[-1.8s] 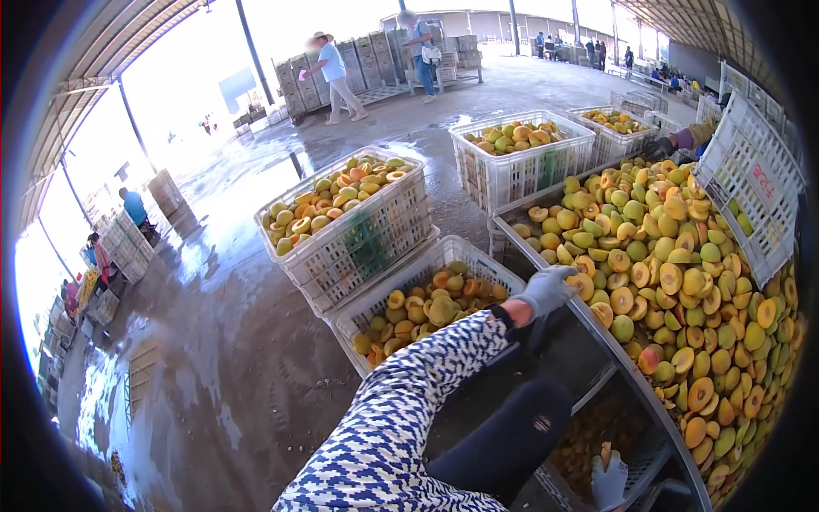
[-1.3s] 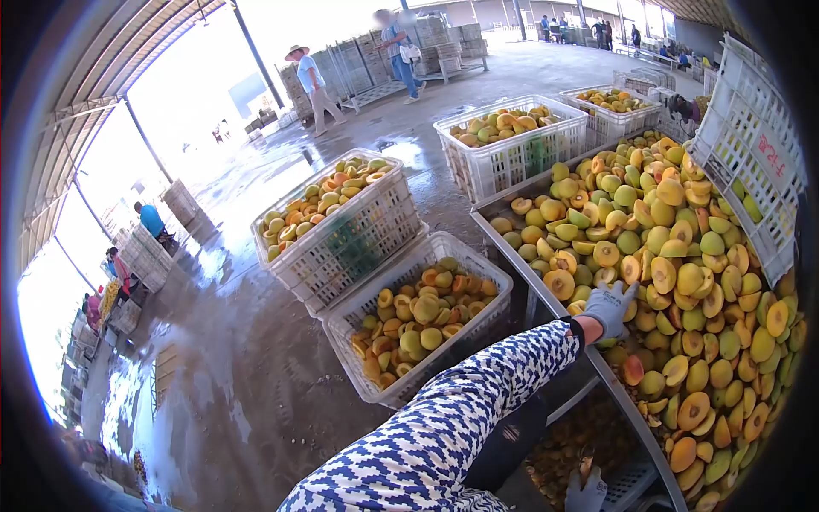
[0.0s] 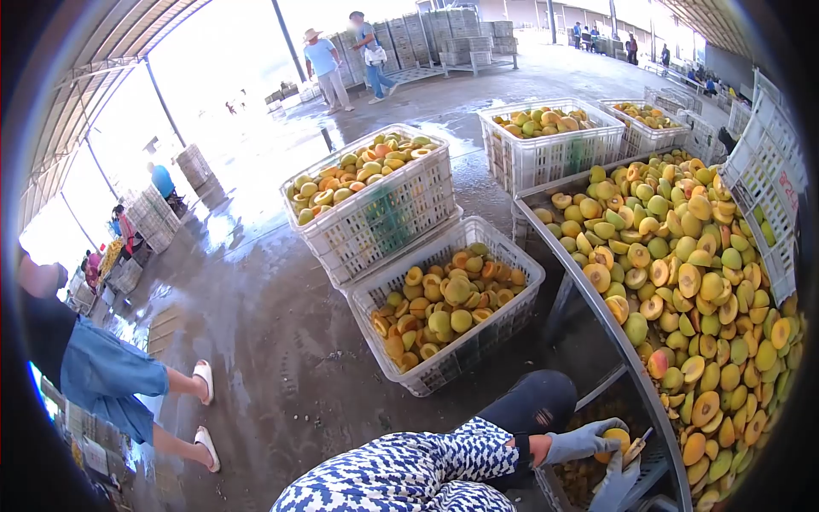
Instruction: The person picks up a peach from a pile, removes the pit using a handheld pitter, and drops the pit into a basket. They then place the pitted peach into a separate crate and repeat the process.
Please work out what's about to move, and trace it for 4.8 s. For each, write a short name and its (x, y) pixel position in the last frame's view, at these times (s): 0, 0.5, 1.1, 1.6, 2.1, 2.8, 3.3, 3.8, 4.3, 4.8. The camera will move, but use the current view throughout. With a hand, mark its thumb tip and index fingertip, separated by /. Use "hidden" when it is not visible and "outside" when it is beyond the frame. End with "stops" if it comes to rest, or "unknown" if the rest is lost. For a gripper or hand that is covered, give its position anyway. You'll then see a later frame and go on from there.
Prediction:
wooden-handled peach pitter: (635, 448) (642, 453) (645, 454) (650, 439) (613, 437) (600, 445) (598, 468) (610, 459) (608, 467) (619, 466)
yellow peach half: (614, 443) (618, 441) (620, 446) (616, 415) (616, 419) (612, 432) (614, 451) (627, 444) (626, 453) (630, 435)
left hand: (623, 441)/(627, 436) (623, 438)/(631, 426) (621, 444)/(630, 430) (612, 387)/(626, 401) (615, 392)/(623, 404) (623, 423)/(622, 421) (626, 444)/(624, 444) (638, 437)/(640, 433) (638, 440)/(643, 442) (631, 409)/(635, 417)
right hand: (624, 449)/(642, 435) (626, 454)/(641, 442) (632, 455)/(652, 440) (643, 448)/(636, 445) (604, 446)/(609, 448) (590, 457)/(593, 454) (606, 469)/(585, 480) (619, 460)/(597, 473) (618, 472)/(596, 480) (626, 471)/(603, 479)

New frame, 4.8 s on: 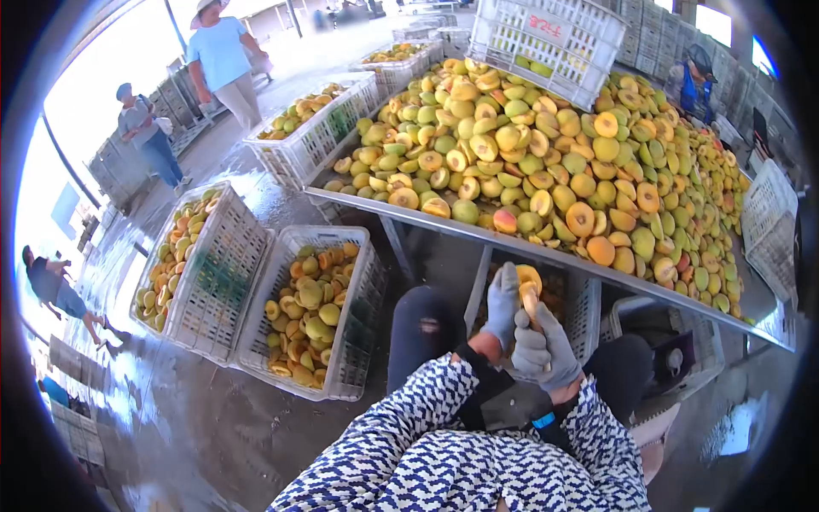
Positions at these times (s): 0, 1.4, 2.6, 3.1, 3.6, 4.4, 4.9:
wooden-handled peach pitter: (531, 305) (543, 286) (550, 289) (532, 302) (534, 294) (504, 305) (521, 301)
yellow peach half: hidden hidden (462, 211) (501, 290) (514, 307) (498, 289) (495, 287)
left hand: (507, 264)/(519, 268) (335, 222)/(327, 214) (471, 211)/(461, 191) (482, 277)/(508, 279) (508, 319)/(512, 289) (477, 266)/(493, 263) (472, 260)/(490, 259)
right hand: (542, 303)/(528, 322) (540, 295)/(540, 303) (547, 294)/(544, 304) (522, 316)/(521, 317) (522, 311)/(528, 300) (496, 319)/(507, 313) (515, 317)/(524, 312)

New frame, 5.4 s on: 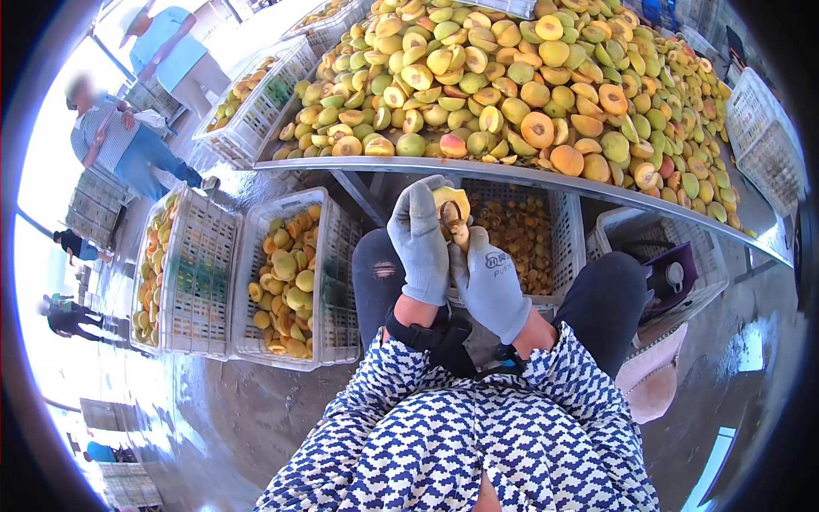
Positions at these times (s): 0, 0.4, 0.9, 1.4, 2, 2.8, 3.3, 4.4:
wooden-handled peach pitter: (458, 232) (456, 232) (467, 241) (463, 258) (475, 271) (493, 230) hidden (515, 204)
yellow peach half: (450, 207) (447, 207) (461, 221) (468, 234) (486, 246) (428, 199) hidden hidden
left hand: (417, 185)/(439, 183) (433, 188)/(441, 183) (449, 199)/(455, 198) (455, 207)/(463, 205) (474, 211)/(497, 224) (394, 175)/(425, 175) (285, 225)/(268, 214) (468, 195)/(479, 164)
right hand: (453, 250)/(461, 242) (452, 252)/(457, 236) (467, 262)/(467, 255) (461, 264)/(459, 285) (491, 262)/(478, 295) (504, 234)/(493, 262) (524, 286)/(525, 281) (512, 212)/(501, 223)

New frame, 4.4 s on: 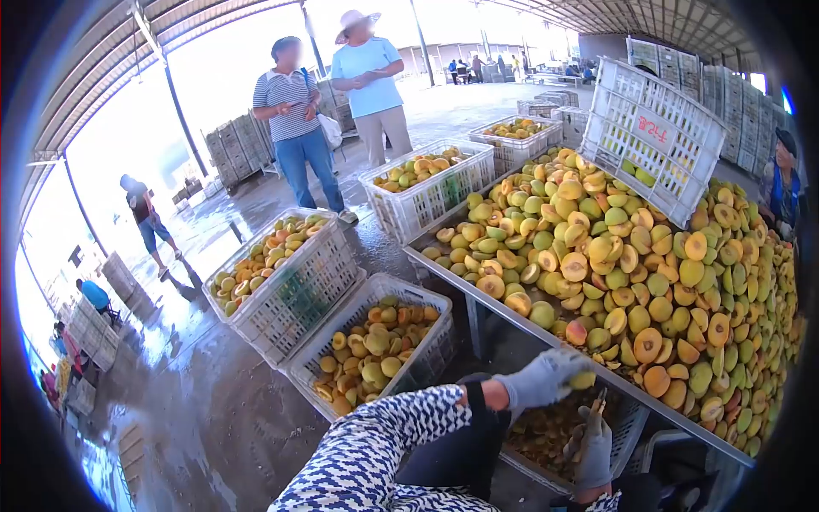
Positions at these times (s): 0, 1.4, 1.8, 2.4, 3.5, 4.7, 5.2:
wooden-handled peach pitter: (598, 407) (595, 412) (559, 414) (546, 411) (547, 419) (550, 432) (553, 428)
yellow peach half: (581, 379) (556, 392) (553, 395) (551, 393) (551, 400) (556, 415) (560, 413)
left hand: (568, 387)/(590, 366) (548, 374)/(563, 375) (542, 370)/(560, 378) (543, 372)/(554, 378) (552, 386)/(553, 389) (564, 395)/(561, 406) (567, 393)/(568, 406)
right hand: (592, 413)/(579, 416) (583, 423)/(591, 423) (552, 426)/(561, 426) (532, 421)/(544, 419) (531, 430)/(537, 423) (538, 438)/(529, 446) (554, 431)/(540, 447)

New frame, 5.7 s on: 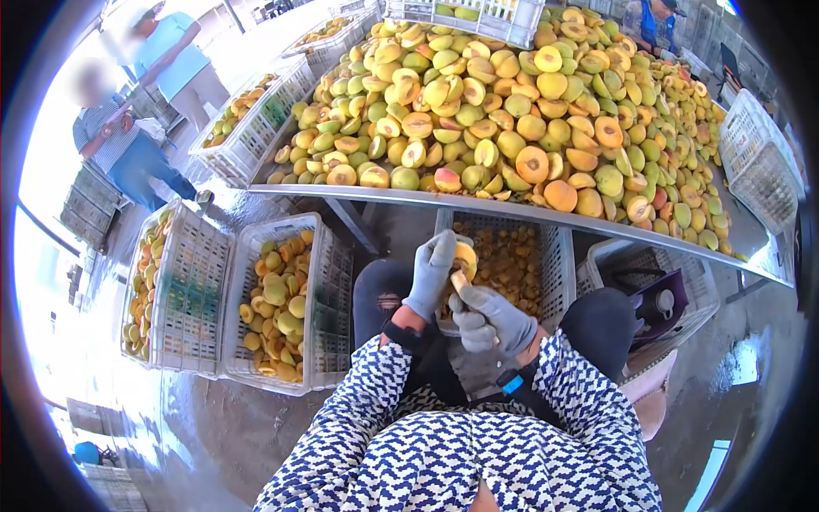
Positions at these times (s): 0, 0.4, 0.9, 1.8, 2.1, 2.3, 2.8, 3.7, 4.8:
wooden-handled peach pitter: (459, 280) (462, 281) (513, 256) (514, 251) (503, 253) (494, 258) (469, 268) (444, 289) (503, 252)
yellow peach half: (463, 261) (451, 245) (341, 233) hidden hidden hidden hidden hidden hidden
yellow peach half: hidden hidden hidden hidden (353, 141) (381, 197) (446, 243) (451, 261) hidden
left hand: (449, 234)/(468, 246) (427, 229)/(454, 237) (342, 230)/(336, 215) (359, 148)/(353, 133) (356, 130)/(343, 129) (384, 190)/(381, 181) (403, 221)/(445, 215) (433, 228)/(460, 239) (364, 146)/(362, 136)
right hand: (464, 288)/(460, 307) (459, 292)/(460, 305) (504, 271)/(515, 275) (509, 263)/(515, 252) (498, 269)/(504, 253) (490, 273)/(491, 273) (464, 287)/(477, 282) (444, 305)/(444, 323) (503, 265)/(515, 264)

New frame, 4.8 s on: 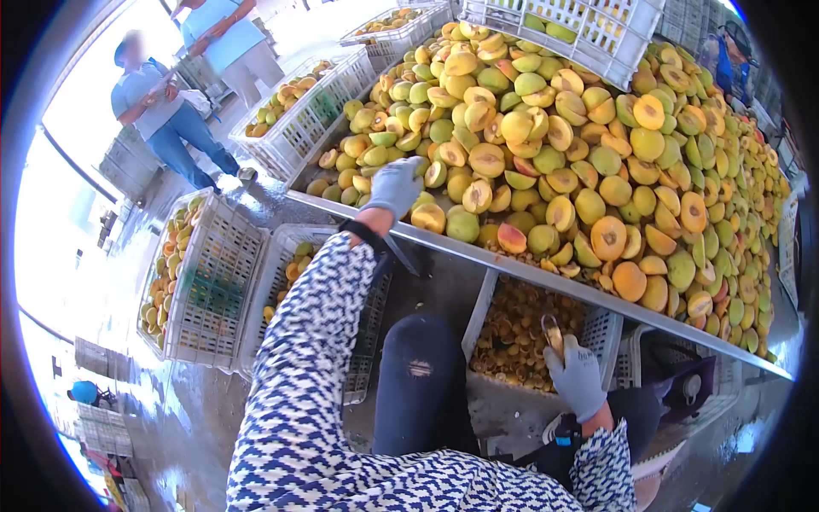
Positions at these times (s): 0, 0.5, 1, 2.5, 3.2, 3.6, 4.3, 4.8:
wooden-handled peach pitter: (554, 337) (565, 342) (554, 334) (514, 330) (511, 356) (520, 366) (543, 338) (564, 334)
greenish-yellow peach half: hidden hidden (483, 284) (508, 311) (519, 330) (487, 317) hidden hidden
left hand: (421, 176)/(421, 162) (436, 196)/(436, 174) (454, 255)/(493, 278) (486, 292)/(508, 290) (506, 310)/(522, 310) (460, 286)/(498, 296) (355, 219)/(341, 194) (455, 167)/(443, 142)
right hand: (550, 353)/(562, 352) (564, 366)/(563, 353) (541, 353)/(548, 353) (503, 347)/(516, 345) (505, 365)/(505, 377) (532, 377)/(516, 396) (540, 352)/(556, 349) (562, 346)/(574, 343)

